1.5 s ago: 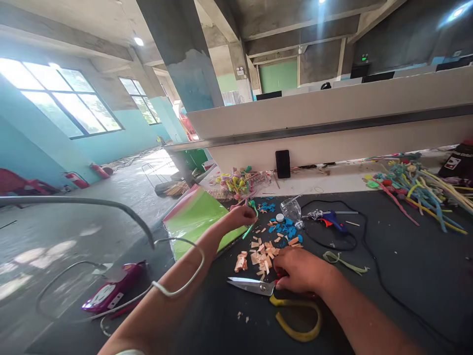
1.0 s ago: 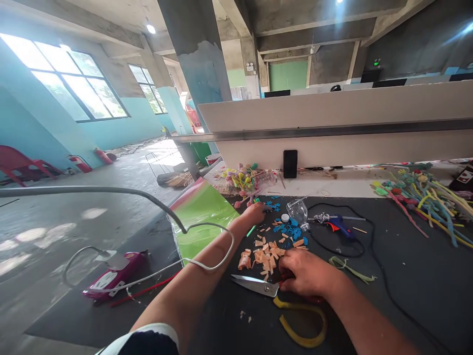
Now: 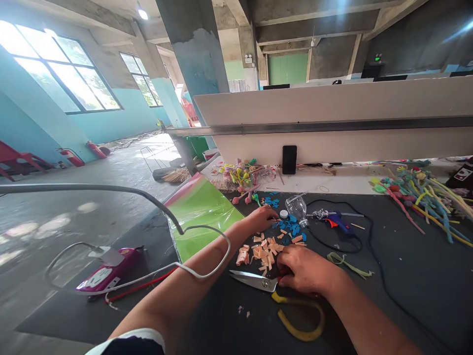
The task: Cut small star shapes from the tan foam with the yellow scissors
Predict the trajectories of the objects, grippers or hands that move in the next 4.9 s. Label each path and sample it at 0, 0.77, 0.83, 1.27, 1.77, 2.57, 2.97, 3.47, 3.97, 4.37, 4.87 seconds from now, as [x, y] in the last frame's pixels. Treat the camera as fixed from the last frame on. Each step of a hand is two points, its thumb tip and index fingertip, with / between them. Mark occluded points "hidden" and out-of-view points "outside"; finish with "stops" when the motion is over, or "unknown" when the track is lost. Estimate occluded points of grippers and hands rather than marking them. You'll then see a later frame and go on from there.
yellow and red handled scissors: [275, 286] [275, 286] [275, 286] [275, 286] [276, 304] [286, 258] [283, 260] [286, 256] [289, 255] stops
tan foam pieces: [265, 252] [267, 258] [266, 259] [261, 252] [266, 254] [274, 257] [274, 257] [275, 255] [278, 253] [278, 250] [274, 252]
left hand: [273, 223]/[279, 221] [292, 238]/[302, 230] [291, 241]/[302, 236] [248, 252]/[258, 240] unknown
right hand: [283, 285]/[284, 274] [288, 287]/[286, 286] [289, 287]/[287, 287] [293, 289]/[289, 291] [293, 290]/[289, 292] [293, 249]/[287, 244] [287, 252]/[280, 247] [286, 249]/[282, 244] [282, 247]/[287, 244] [284, 246]/[287, 241] [271, 252]/[275, 242]

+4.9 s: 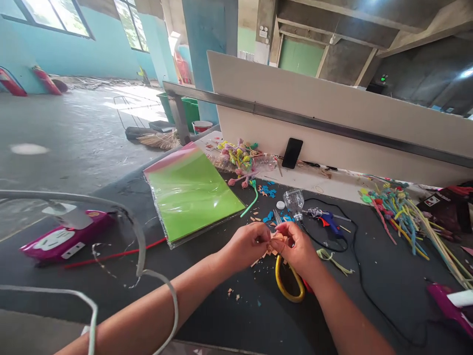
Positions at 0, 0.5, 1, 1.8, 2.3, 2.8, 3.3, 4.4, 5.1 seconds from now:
tan foam pieces: [275, 242] [274, 242] [274, 241] [272, 253] [272, 246] [272, 244] [274, 246] [272, 241] [269, 242]
left hand: [268, 241]/[264, 244] [265, 246]/[274, 239] [272, 241]/[270, 242] [269, 249]/[266, 250] [274, 248]/[270, 249] [275, 251]/[272, 247] [267, 250]/[270, 253] [274, 241]/[270, 244] [264, 239]/[263, 244]
right hand: [272, 241]/[276, 232] [283, 248]/[282, 254] [273, 245]/[276, 241] [278, 257]/[278, 261] [272, 247]/[272, 248] [278, 240]/[278, 245] [280, 245]/[277, 249] [276, 240]/[277, 245] [275, 241]/[271, 243]

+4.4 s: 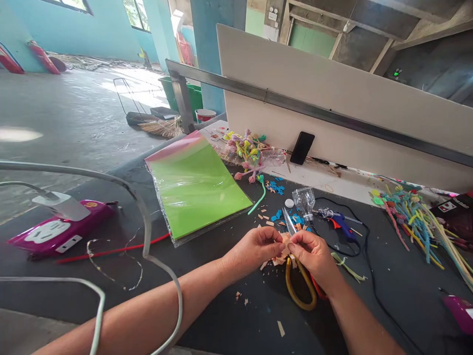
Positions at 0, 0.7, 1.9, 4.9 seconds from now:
green sheet: [198, 188] [198, 188] [198, 188] [210, 197]
plastic pack of colored sheets: [197, 185] [197, 185] [197, 185] [209, 195]
left hand: [290, 247]/[283, 248] [274, 241]/[273, 245] [266, 223]/[275, 221] [192, 142]/[191, 141]
right hand: [289, 243]/[290, 249] [286, 243]/[282, 245] [288, 240]/[285, 235] [288, 247]/[276, 231]

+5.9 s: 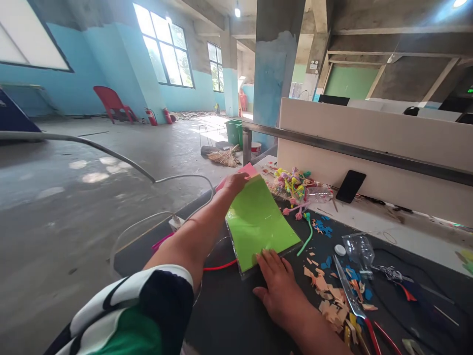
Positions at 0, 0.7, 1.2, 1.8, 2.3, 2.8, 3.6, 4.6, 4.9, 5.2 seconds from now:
green sheet: [259, 222] [259, 222] [259, 222] [258, 222] [256, 220] [241, 204] [238, 156] [286, 256] [299, 284] [299, 289]
plastic pack of colored sheets: [257, 219] [257, 219] [258, 219] [257, 219] [257, 219] [252, 220] [249, 220] [243, 213] stops
left hand: [250, 178]/[249, 174] [243, 183]/[247, 179] [251, 186]/[250, 182] [250, 184]/[249, 181] [246, 182]/[245, 179] [228, 160]/[229, 160] [243, 126]/[242, 125] outside [231, 336]/[267, 349] outside

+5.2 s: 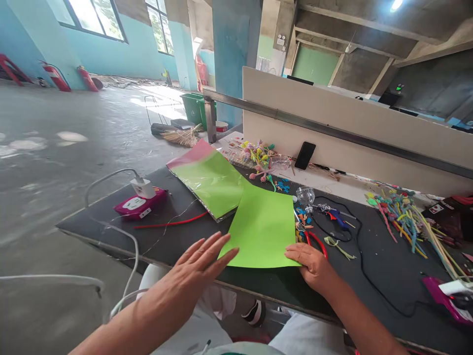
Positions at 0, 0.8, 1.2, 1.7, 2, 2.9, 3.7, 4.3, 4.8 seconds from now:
green sheet: [262, 227] [254, 244] [255, 240] [255, 236] [250, 235] [261, 241] [263, 251] [251, 258] [248, 262]
left hand: [192, 279]/[237, 250] [193, 308]/[217, 262] [222, 284]/[238, 280] [227, 276]/[231, 272] [226, 270]/[224, 270] [230, 284]/[239, 259] [235, 258]/[234, 265] [227, 253]/[226, 256] [225, 255]/[222, 250]
right hand: [303, 264]/[283, 256] [299, 275]/[283, 267] [302, 276]/[286, 264] [296, 267]/[294, 271] [292, 259]/[293, 264] [301, 256]/[299, 262] [301, 238]/[300, 234] [297, 254]/[294, 236] [286, 261]/[285, 243]

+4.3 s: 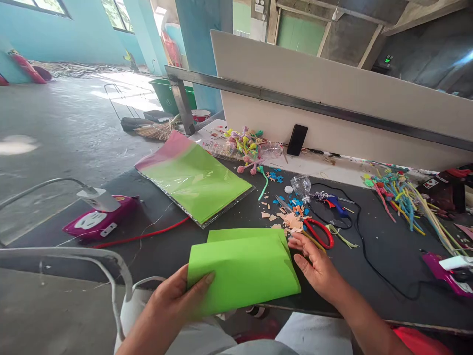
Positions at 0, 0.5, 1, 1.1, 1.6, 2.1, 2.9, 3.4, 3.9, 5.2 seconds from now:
green sheet: [244, 269] [242, 273] [247, 273] [248, 274] [247, 272] [251, 278] [251, 283] stops
right hand: [297, 255]/[292, 235] [285, 264]/[282, 244] [293, 268]/[281, 256] [293, 267]/[280, 256] [289, 261]/[281, 246] [287, 254]/[279, 250] [295, 266]/[287, 268] [293, 260]/[285, 263] [294, 258]/[285, 262] [281, 257]/[269, 247]

